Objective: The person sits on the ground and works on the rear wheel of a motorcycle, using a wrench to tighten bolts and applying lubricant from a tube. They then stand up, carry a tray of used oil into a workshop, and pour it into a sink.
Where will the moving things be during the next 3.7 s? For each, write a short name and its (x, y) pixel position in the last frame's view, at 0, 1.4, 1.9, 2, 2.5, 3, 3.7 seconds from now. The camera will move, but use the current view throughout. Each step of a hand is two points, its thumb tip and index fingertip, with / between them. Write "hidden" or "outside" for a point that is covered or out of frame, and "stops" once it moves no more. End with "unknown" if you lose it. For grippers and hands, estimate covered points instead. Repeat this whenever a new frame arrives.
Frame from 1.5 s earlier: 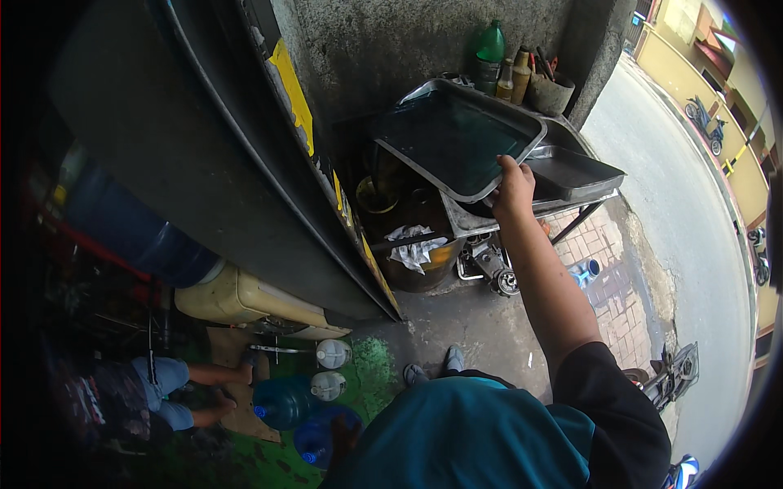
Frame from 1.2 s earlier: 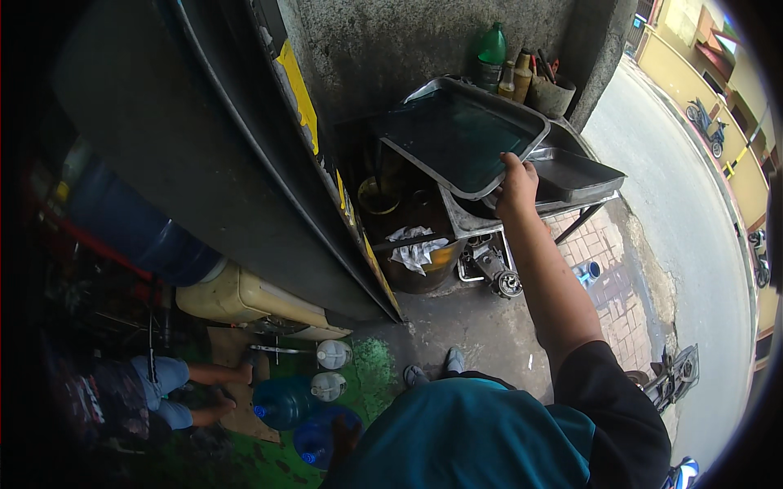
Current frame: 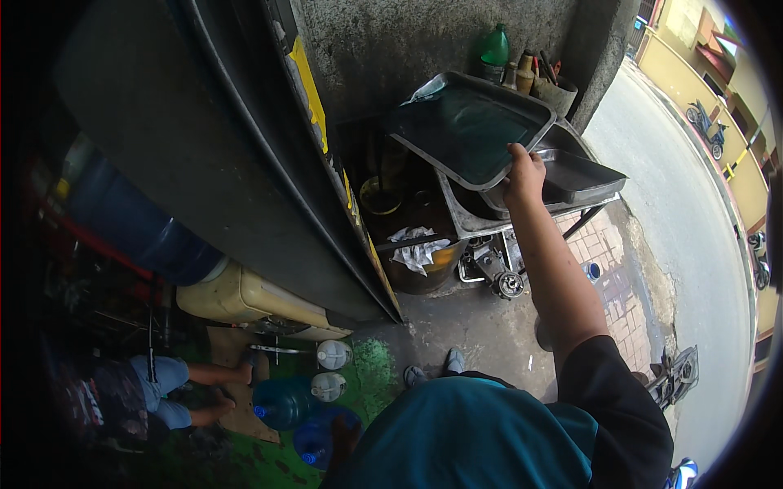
rectangular metal oil tray: (470, 127) (472, 122) (469, 116) (468, 116) (451, 113) (422, 111) (383, 143)
right hand: (512, 144)/(516, 146) (512, 136)/(515, 136) (510, 128)/(516, 129) (511, 127)/(517, 127) (495, 119)/(503, 114) (460, 116)/(476, 97) (411, 152)/(417, 121)

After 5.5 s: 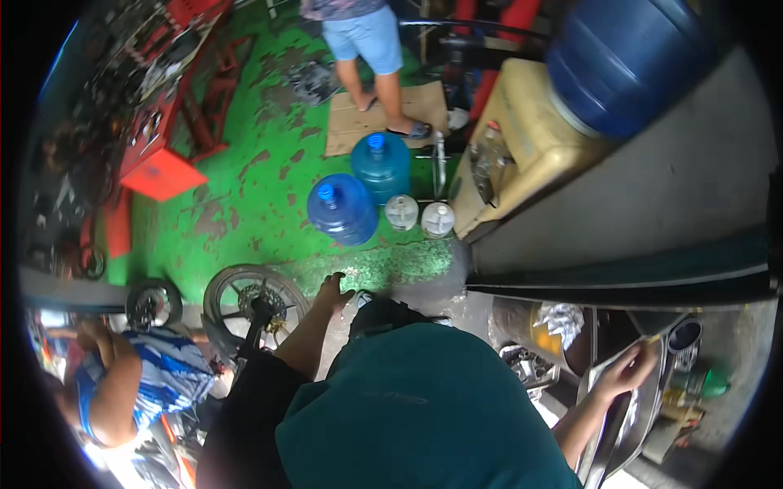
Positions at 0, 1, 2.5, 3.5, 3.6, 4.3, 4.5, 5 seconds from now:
small white rag: hidden (130, 129) (139, 134) (71, 214) (71, 219) (75, 265) (101, 281) (115, 282)
left hand: (353, 293)/(342, 274) (232, 283)/(232, 286) (144, 276)/(145, 286) (89, 226)/(94, 227) (86, 224)/(94, 224) (90, 282)/(94, 277) (112, 293)/(116, 295) (120, 286)/(129, 295)
right hand: (637, 347)/(644, 342) (389, 243)/(399, 243) (161, 136)/(157, 137) (96, 200)/(97, 199) (93, 212)/(94, 212) (89, 210)/(98, 214) (117, 185)/(122, 177) (158, 135)/(174, 128)

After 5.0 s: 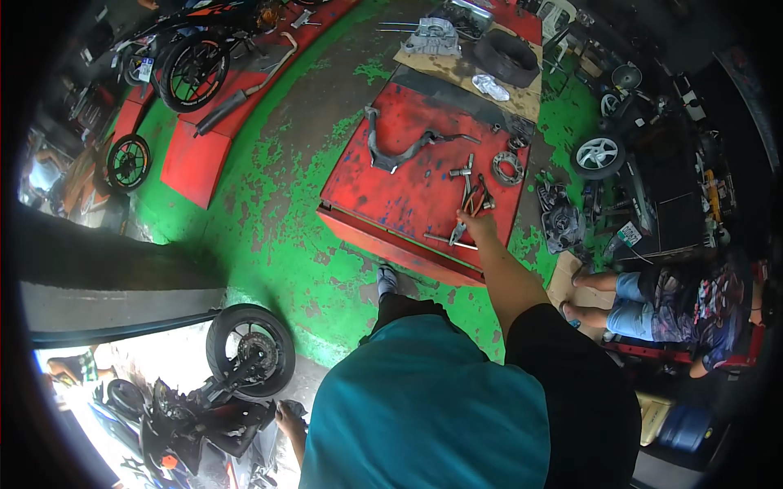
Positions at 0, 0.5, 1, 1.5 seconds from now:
small white rag: (291, 411) (282, 375) (229, 320) (169, 175)
left hand: (278, 398)/(285, 400) (271, 364)/(280, 376) (235, 319)/(239, 331) (176, 177)/(179, 186)
right hand: (458, 214)/(481, 219) (452, 222)/(470, 219) (458, 224)/(464, 223) (457, 222)/(472, 226)

